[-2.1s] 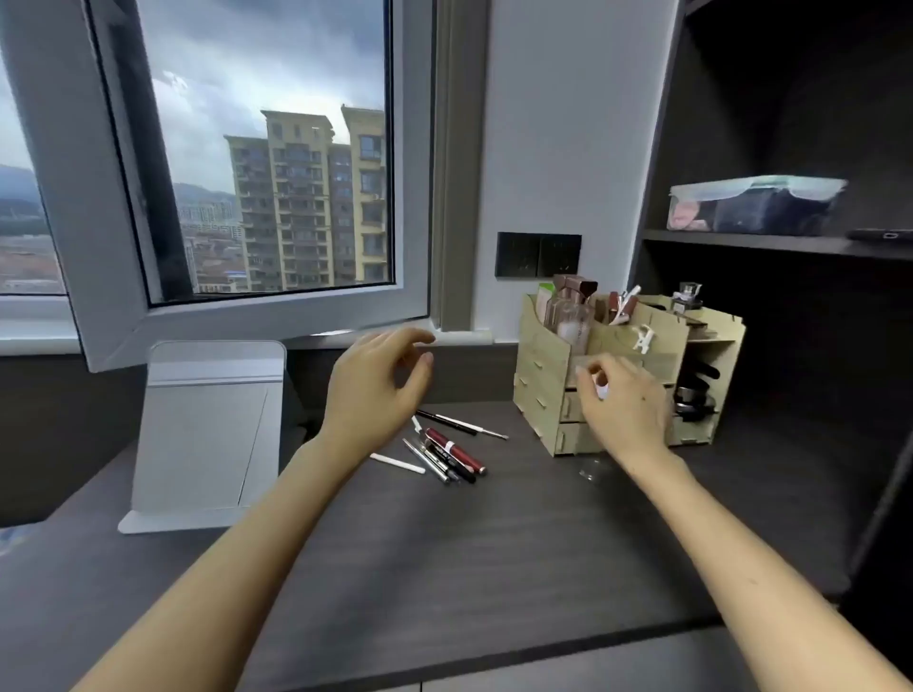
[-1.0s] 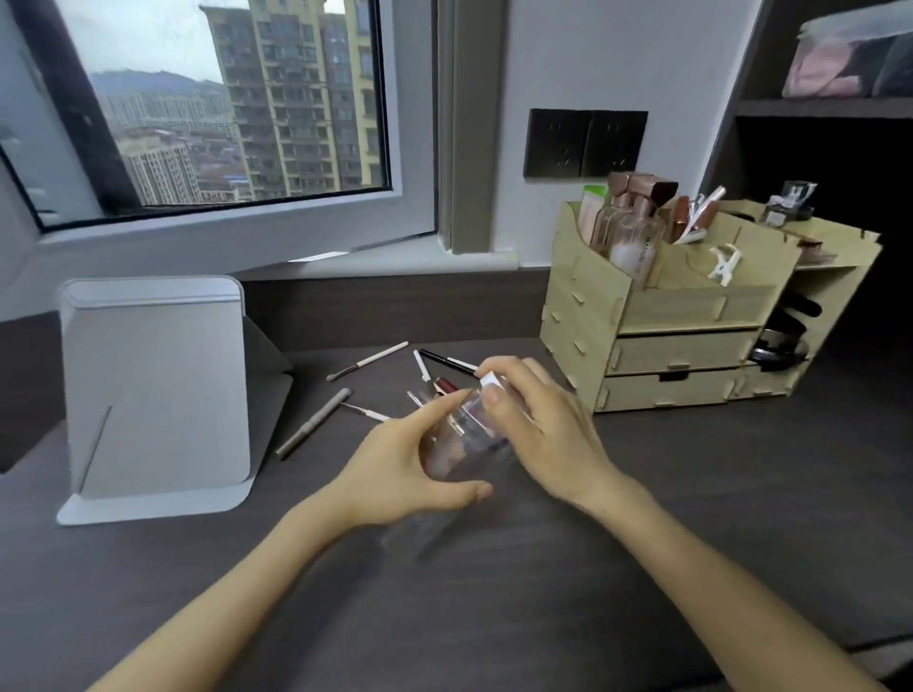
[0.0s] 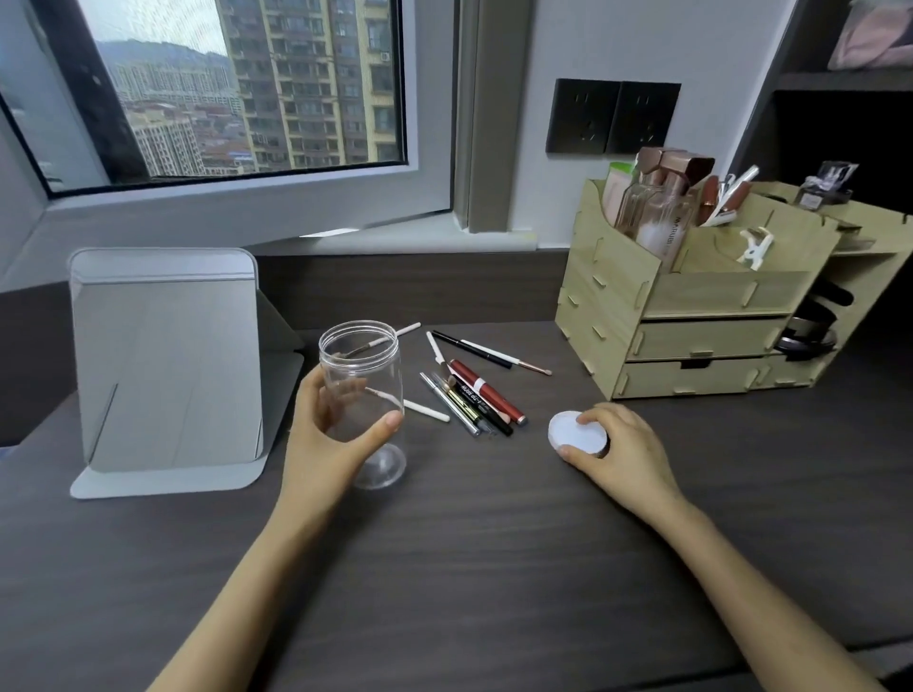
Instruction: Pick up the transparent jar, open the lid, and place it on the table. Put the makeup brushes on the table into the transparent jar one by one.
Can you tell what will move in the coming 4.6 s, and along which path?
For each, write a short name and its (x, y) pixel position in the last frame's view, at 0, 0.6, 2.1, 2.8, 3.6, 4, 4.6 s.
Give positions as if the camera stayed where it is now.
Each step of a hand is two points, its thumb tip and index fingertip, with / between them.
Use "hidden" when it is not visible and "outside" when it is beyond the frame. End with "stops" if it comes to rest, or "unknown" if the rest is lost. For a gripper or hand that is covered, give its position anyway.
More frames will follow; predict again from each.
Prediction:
red cosmetic tube: (486, 392) (475, 384) (369, 425) (381, 427) (368, 420) (373, 425) (380, 426)
black makeup pen with white lettering: (482, 407) (482, 407) (477, 405) (443, 396) (358, 419) (363, 422) (370, 421)
left hand: (405, 420)/(356, 364) (391, 434)/(337, 356) (376, 440)/(349, 366) (383, 432)/(362, 369) (366, 437)/(342, 370) (372, 446)/(355, 369) (382, 438)/(360, 370)
right hand: (563, 449)/(578, 427) (512, 397)/(530, 397) (494, 415)/(503, 412) (492, 396)/(486, 395) (462, 442)/(481, 438) (484, 410)/(491, 422) (483, 379)/(477, 388)

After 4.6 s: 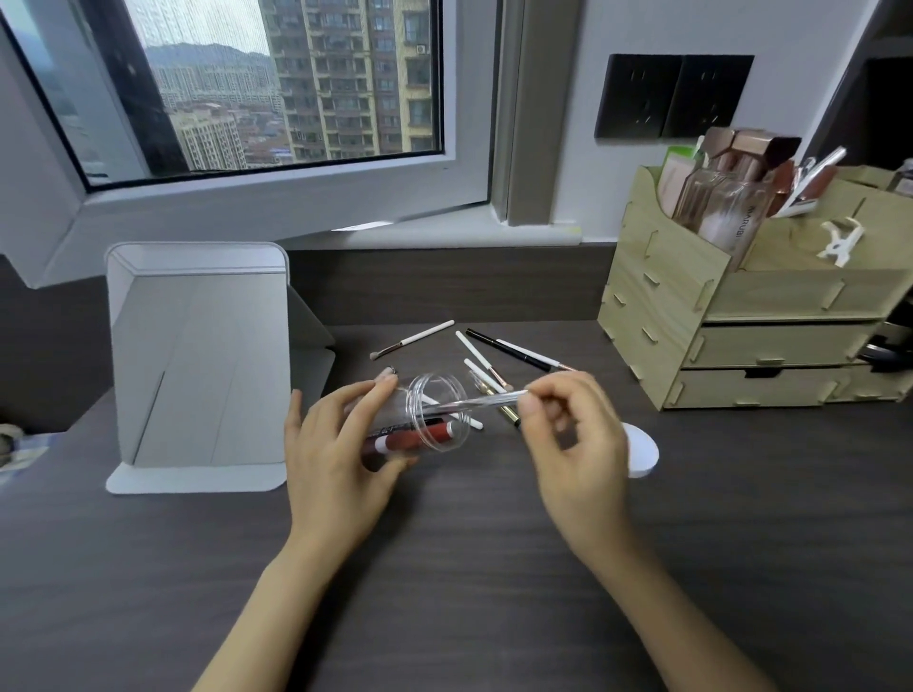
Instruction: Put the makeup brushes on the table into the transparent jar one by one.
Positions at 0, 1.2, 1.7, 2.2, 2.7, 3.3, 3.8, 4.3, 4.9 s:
transparent plastic jar: (407, 422) (388, 411) (412, 429) (400, 424) (371, 402) (375, 403) (377, 404) (391, 406) (384, 401)
red cosmetic tube: (412, 438) (387, 434) (388, 426) (389, 419) (389, 412) (391, 416) (394, 417) hidden hidden
black makeup pen with white lettering: (401, 427) (379, 428) (414, 435) (404, 432) hidden hidden hidden hidden hidden
gold makeup brush: (505, 411) (508, 367) (429, 447) (383, 447) (346, 434) (344, 437) (345, 437) (364, 448) (353, 441)
white makeup brush with rose-gold ferrule: (455, 414) (455, 414) (455, 414) (455, 414) (440, 406) (466, 401) (436, 411) (546, 301) (430, 325)
left hand: (413, 446)/(391, 373) (391, 440)/(365, 369) (403, 446)/(402, 379) (405, 448)/(395, 371) (384, 434)/(344, 355) (385, 435)/(345, 358) (386, 438)/(348, 359) (409, 446)/(370, 361) (401, 444)/(357, 363)
right hand: (527, 388)/(519, 398) (548, 410)/(545, 416) (471, 438)/(467, 438) (447, 425)/(437, 416) (473, 428)/(485, 432) (559, 412)/(544, 413) (505, 460)/(490, 448) (497, 370)/(497, 370) (424, 347)/(430, 339)

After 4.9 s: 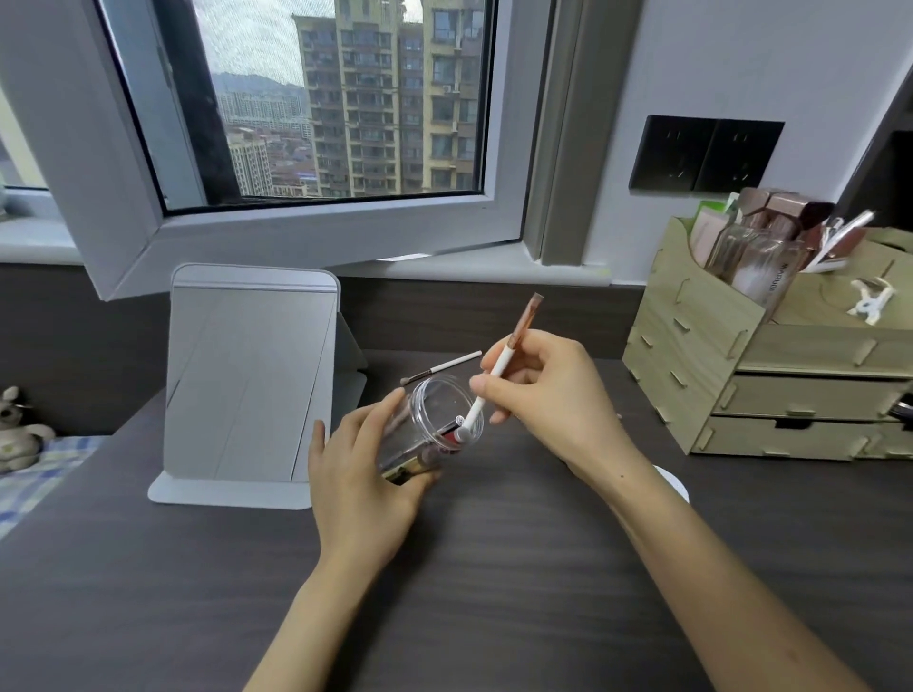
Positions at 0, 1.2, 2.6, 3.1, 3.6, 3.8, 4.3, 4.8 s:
transparent plastic jar: (425, 428) (421, 432) (370, 404) (432, 432) (437, 441) stops
gold makeup brush: (407, 467) (399, 466) (370, 443) (412, 469) (420, 479) stops
white makeup brush with rose-gold ferrule: (501, 364) (415, 441) hidden hidden hidden hidden hidden hidden
white makeup brush with pink bristles: hidden (533, 390) (397, 386) (445, 435) hidden hidden hidden (453, 447)
thick beige cosmetic pen: hidden hidden (421, 435) (592, 374) (503, 413) (487, 422) (453, 448) (429, 456)
left hand: (437, 471)/(403, 390) (420, 468)/(399, 393) (409, 440)/(351, 385) (439, 466)/(408, 389) (443, 484)/(422, 399) (443, 483)/(423, 399) (442, 484)/(427, 400) (443, 474)/(423, 398)
right hand: (474, 380)/(481, 372) (582, 412)/(576, 421) (443, 446)/(449, 442) (559, 378)/(629, 309) (510, 405)/(543, 384) (496, 409)/(504, 412) (500, 422)/(483, 414) (559, 398)/(547, 411)

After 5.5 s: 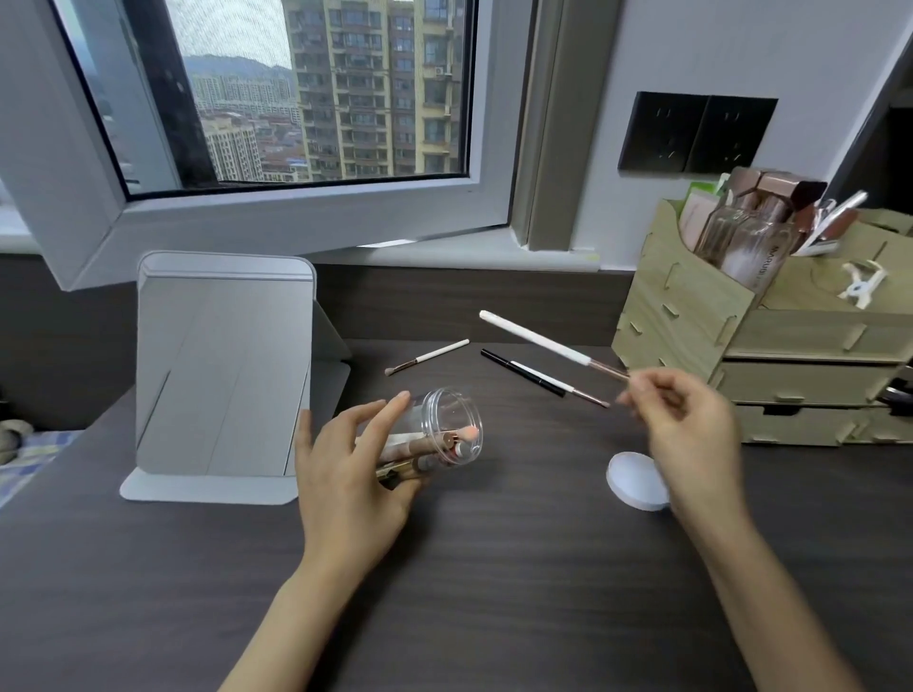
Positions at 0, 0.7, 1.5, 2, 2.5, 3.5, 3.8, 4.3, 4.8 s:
transparent plastic jar: (424, 437) (433, 442) (426, 436) (436, 447) (438, 446) (426, 434) (422, 428) (393, 412) (404, 417)
gold makeup brush: (399, 469) (412, 477) (404, 471) (415, 479) (415, 480) (405, 469) (406, 470) (379, 455) (387, 463)
white makeup brush with pink bristles: (435, 441) (440, 451) (431, 442) (445, 455) (451, 458) (439, 446) (431, 435) (401, 414) (412, 422)
thick beige cosmetic pen: (411, 449) (422, 458) (416, 449) (429, 460) (431, 461) (417, 450) (409, 448) (381, 432) (392, 437)
white makeup brush with fluffy tan tip: (553, 347) (421, 441) hidden hidden hidden hidden hidden hidden hidden
thin black makeup pencil: (522, 372) (520, 369) (531, 347) (483, 433) (453, 437) (454, 422) (438, 416) (403, 383) (412, 398)
slim white makeup brush with small tip: (559, 384) (559, 384) (559, 384) (559, 384) (554, 381) (514, 429) (401, 440) hidden hidden
white makeup brush with dark bristles: (427, 357) (427, 357) (427, 357) (427, 357) (427, 357) (427, 357) (427, 357) (437, 352) (510, 337)
left hand: (425, 472)/(407, 390) (435, 471)/(419, 392) (429, 469)/(409, 388) (438, 472)/(426, 394) (432, 479)/(429, 397) (426, 465)/(406, 385) (438, 473)/(398, 382) (415, 451)/(365, 373) (425, 455)/(377, 378)
right hand: (630, 376)/(620, 384) (557, 387)/(550, 396) (588, 374)/(584, 383) (519, 416)/(543, 426) (594, 389)/(599, 384) (585, 406)/(578, 421) (486, 357)/(479, 380) (435, 362)/(427, 345) (508, 340)/(509, 329)

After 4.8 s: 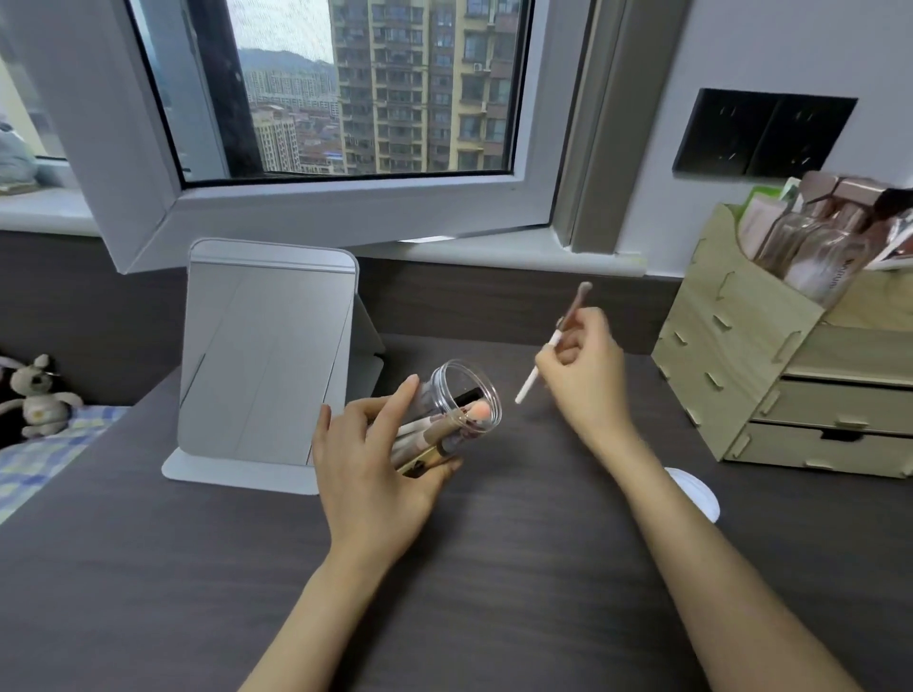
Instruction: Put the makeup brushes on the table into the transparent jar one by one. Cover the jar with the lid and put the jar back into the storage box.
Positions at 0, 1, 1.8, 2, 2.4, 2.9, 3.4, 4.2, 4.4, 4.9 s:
transparent plastic jar: (441, 417) (469, 442) (486, 468) (481, 476) (541, 475) (599, 439) outside outside outside (909, 279)
white round jar lid: (693, 495) (693, 495) (580, 474) (571, 477) (629, 473) (672, 397) outside outside outside outside
gold makeup brush: (422, 462) (450, 480) (476, 507) (479, 514) (541, 508) (602, 474) outside hidden hidden hidden
white makeup brush with pink bristles: (449, 422) (482, 450) hidden hidden hidden hidden hidden hidden hidden hidden
thick beige cosmetic pen: (428, 437) (459, 458) (493, 485) (498, 490) (552, 484) (587, 459) hidden hidden hidden hidden
thin black makeup pencil: (459, 401) (496, 426) hidden hidden hidden hidden hidden hidden hidden hidden
left hand: (461, 457)/(416, 376) (477, 482)/(452, 395) (490, 500)/(495, 419) (499, 510)/(507, 425) (562, 522)/(551, 415) (629, 489)/(586, 383) (725, 321)/(671, 233) (653, 301)/(641, 269) (639, 307)/(631, 280) (632, 314)/(625, 291)
right hand: (549, 344)/(552, 332) (617, 449)/(635, 419) (527, 514)/(551, 390) (535, 521)/(537, 426) (587, 407)/(594, 435) (604, 405)/(617, 370) outside outside outside outside

